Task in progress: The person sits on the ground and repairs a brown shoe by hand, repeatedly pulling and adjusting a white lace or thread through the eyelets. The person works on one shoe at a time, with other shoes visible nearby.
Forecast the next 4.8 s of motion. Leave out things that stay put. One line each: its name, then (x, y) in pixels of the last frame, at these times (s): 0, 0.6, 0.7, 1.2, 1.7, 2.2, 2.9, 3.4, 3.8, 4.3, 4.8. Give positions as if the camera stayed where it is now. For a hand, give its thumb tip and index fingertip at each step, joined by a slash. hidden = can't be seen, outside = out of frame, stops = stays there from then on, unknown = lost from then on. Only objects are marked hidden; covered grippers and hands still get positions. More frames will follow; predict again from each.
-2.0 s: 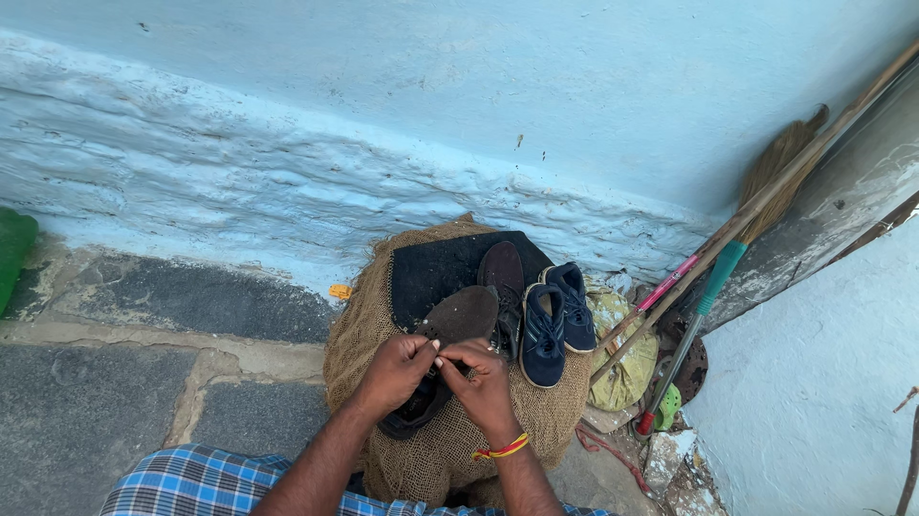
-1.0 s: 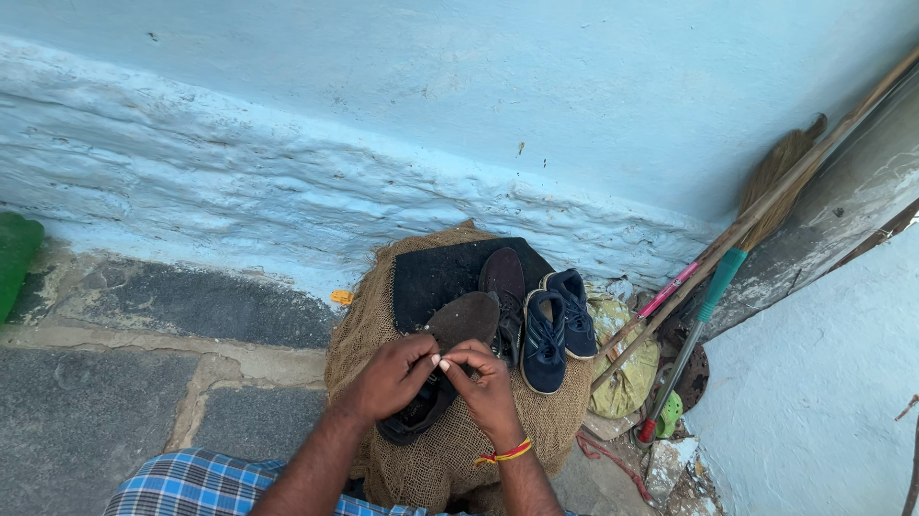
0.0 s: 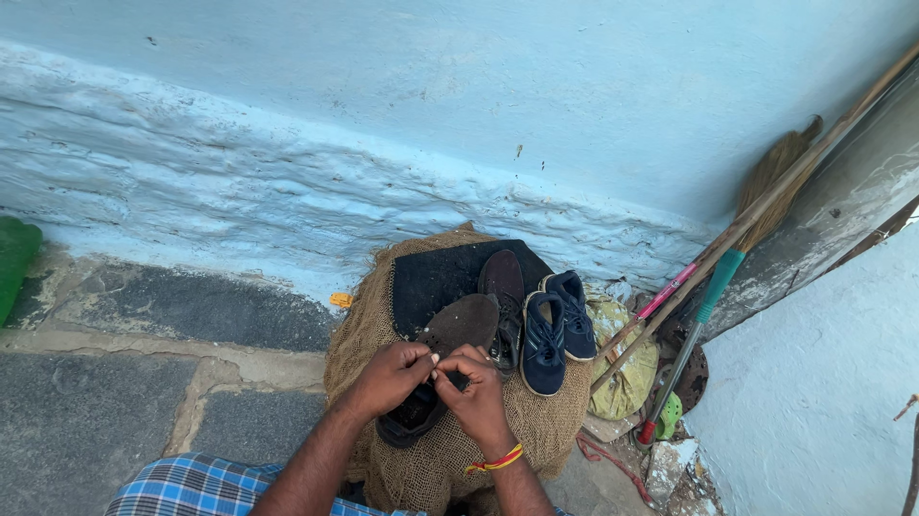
black shoelace: (434, 367) (437, 367) (437, 367) (435, 365) (434, 368) (432, 364) (437, 359) (435, 362) (438, 360) (454, 354) (432, 358)
left hand: (435, 357)/(426, 378) (436, 366)/(436, 363) (436, 363)/(433, 363) (435, 356)/(425, 370) (435, 357)/(426, 377) (433, 351)/(429, 378) (434, 357)/(446, 346) (433, 358)/(437, 353) (439, 352)/(438, 352) (431, 354)/(427, 356) (420, 327)/(414, 328)
right hand: (437, 377)/(436, 374) (439, 373)/(438, 372) (439, 370)/(436, 371) (436, 371)/(432, 372) (432, 381)/(434, 378) (434, 377)/(435, 373) (440, 365)/(439, 365) (435, 368)/(432, 367) (436, 365)/(435, 364) (479, 348)/(476, 344) (444, 373)/(445, 373)

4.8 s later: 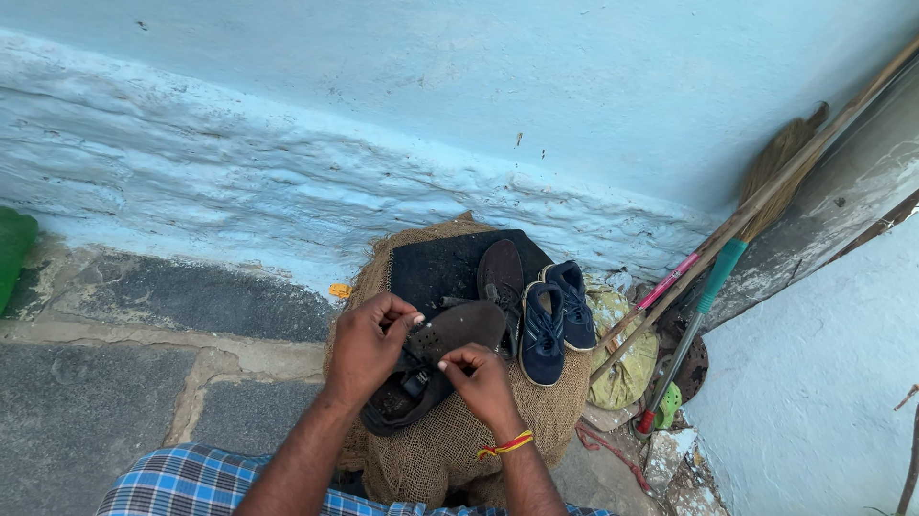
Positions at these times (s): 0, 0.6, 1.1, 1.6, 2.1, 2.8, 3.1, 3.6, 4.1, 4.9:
black shoelace: (429, 348) (420, 358) (449, 354) (447, 363) (442, 359) (434, 365) stops
left hand: (417, 317)/(411, 319) (416, 318)/(409, 318) (440, 350)/(436, 348) (444, 359)/(444, 357) (430, 367)/(431, 361) (428, 364)/(431, 357) (427, 363)/(430, 355) (432, 371)/(430, 361) (430, 377)/(426, 366) (432, 375)/(425, 368)
right hand: (442, 364)/(443, 364) (426, 387)/(438, 386) (459, 357)/(461, 353) (453, 360)/(451, 358) (451, 358)/(451, 358) (437, 375)/(443, 366) (442, 373)/(444, 369) stops

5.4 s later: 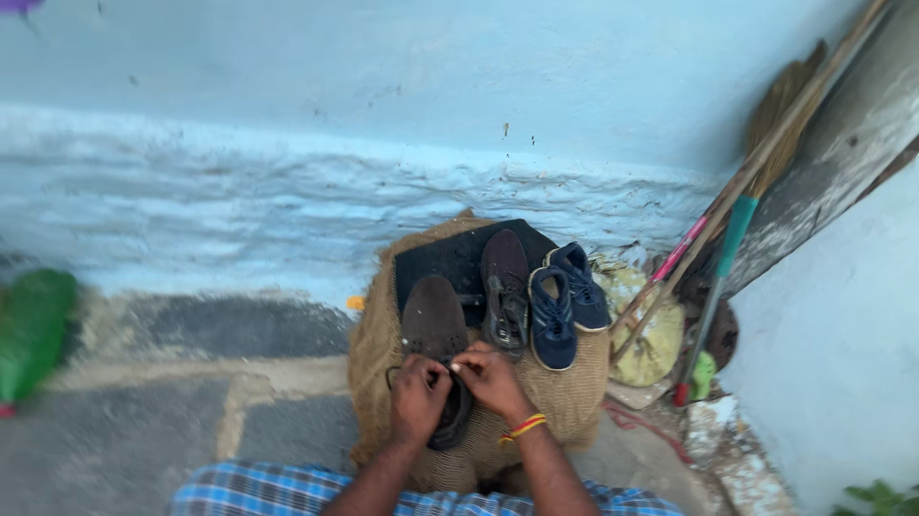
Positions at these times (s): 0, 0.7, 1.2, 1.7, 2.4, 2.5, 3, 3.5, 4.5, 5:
brown shoe: (438, 353) (445, 356) (441, 352) (437, 356) (435, 329) (441, 328) (475, 328) (486, 334) (490, 348) (474, 348)
black shoelace: (452, 368) (454, 373) (453, 371) (447, 377) (451, 362) (454, 360) (482, 364) (487, 368) (487, 374) (479, 369)
left hand: (447, 374)/(440, 372) (446, 370)/(438, 356) (441, 376)/(442, 371) (435, 377)/(437, 371) (433, 363)/(434, 352) (437, 362)/(438, 351) (460, 373)/(465, 361) (470, 382)/(476, 368) (478, 389)/(483, 373) (465, 383)/(471, 368)
right hand: (455, 367)/(453, 362) (458, 370)/(455, 367) (459, 373)/(456, 367) (453, 381)/(459, 371) (456, 364)/(460, 369) (459, 363)/(465, 367) (490, 371)/(489, 366) (495, 378)/(498, 376) (493, 380)/(496, 380) (483, 377)/(486, 374)

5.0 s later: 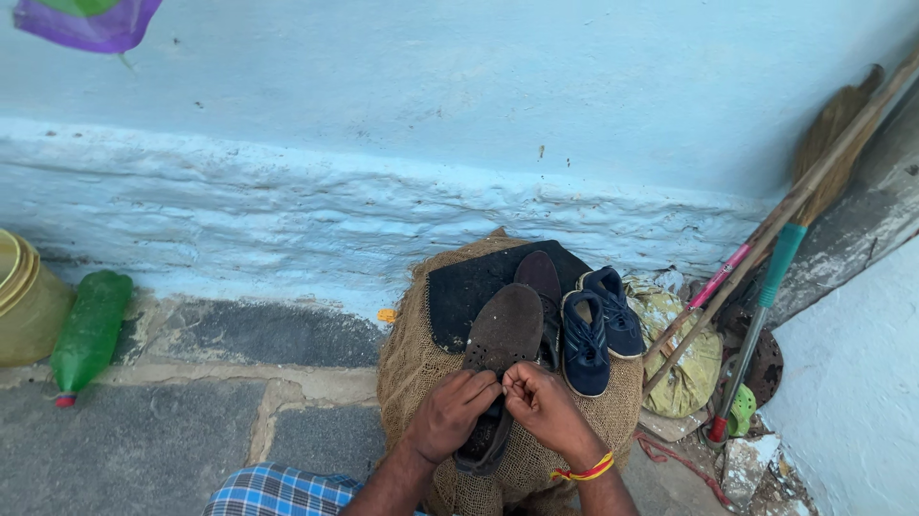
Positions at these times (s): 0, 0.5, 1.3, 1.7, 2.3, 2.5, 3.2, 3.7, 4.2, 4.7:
brown shoe: (498, 367) (482, 386) stops

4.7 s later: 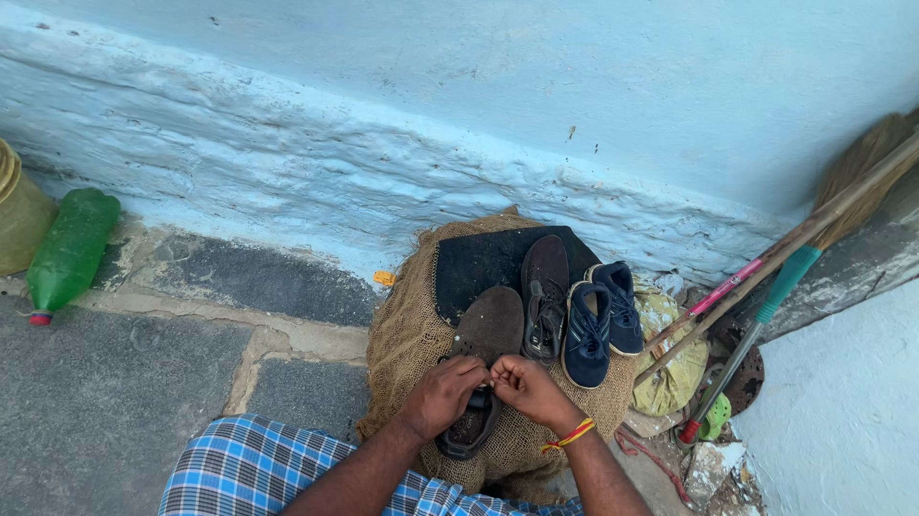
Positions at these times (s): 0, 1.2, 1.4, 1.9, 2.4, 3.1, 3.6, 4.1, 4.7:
right hand: (492, 388)/(495, 386) (502, 375)/(499, 362) (499, 384)/(493, 369) (494, 385)/(496, 382) (491, 384)/(497, 381) (499, 375)/(500, 381) (497, 375)/(493, 379) stops

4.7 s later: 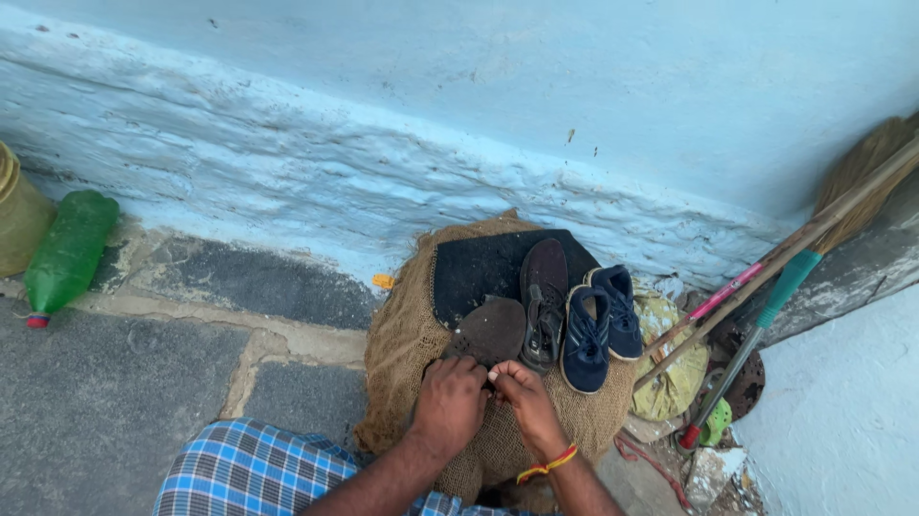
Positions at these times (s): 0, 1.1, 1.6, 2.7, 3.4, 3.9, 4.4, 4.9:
brown shoe: (471, 353) (473, 347) (472, 347) (473, 346) (472, 348) (479, 355) (482, 330) (489, 341)
black shoelace: (490, 377) (471, 368) (469, 367) (476, 375) (507, 388) (516, 360) (511, 358) (521, 350)
left hand: (484, 393)/(479, 379) (465, 370)/(461, 362) (464, 371)/(461, 361) (458, 368)/(455, 362) (457, 363)/(454, 359) (452, 369)/(464, 326) (455, 350)/(442, 321) (477, 354)/(466, 345)
right hand: (493, 375)/(491, 381) (474, 368)/(474, 366) (473, 369)/(479, 368) (481, 383)/(487, 384) (533, 407)/(536, 414) (556, 353)/(549, 357) (552, 355)/(544, 362) (555, 346)/(553, 338)

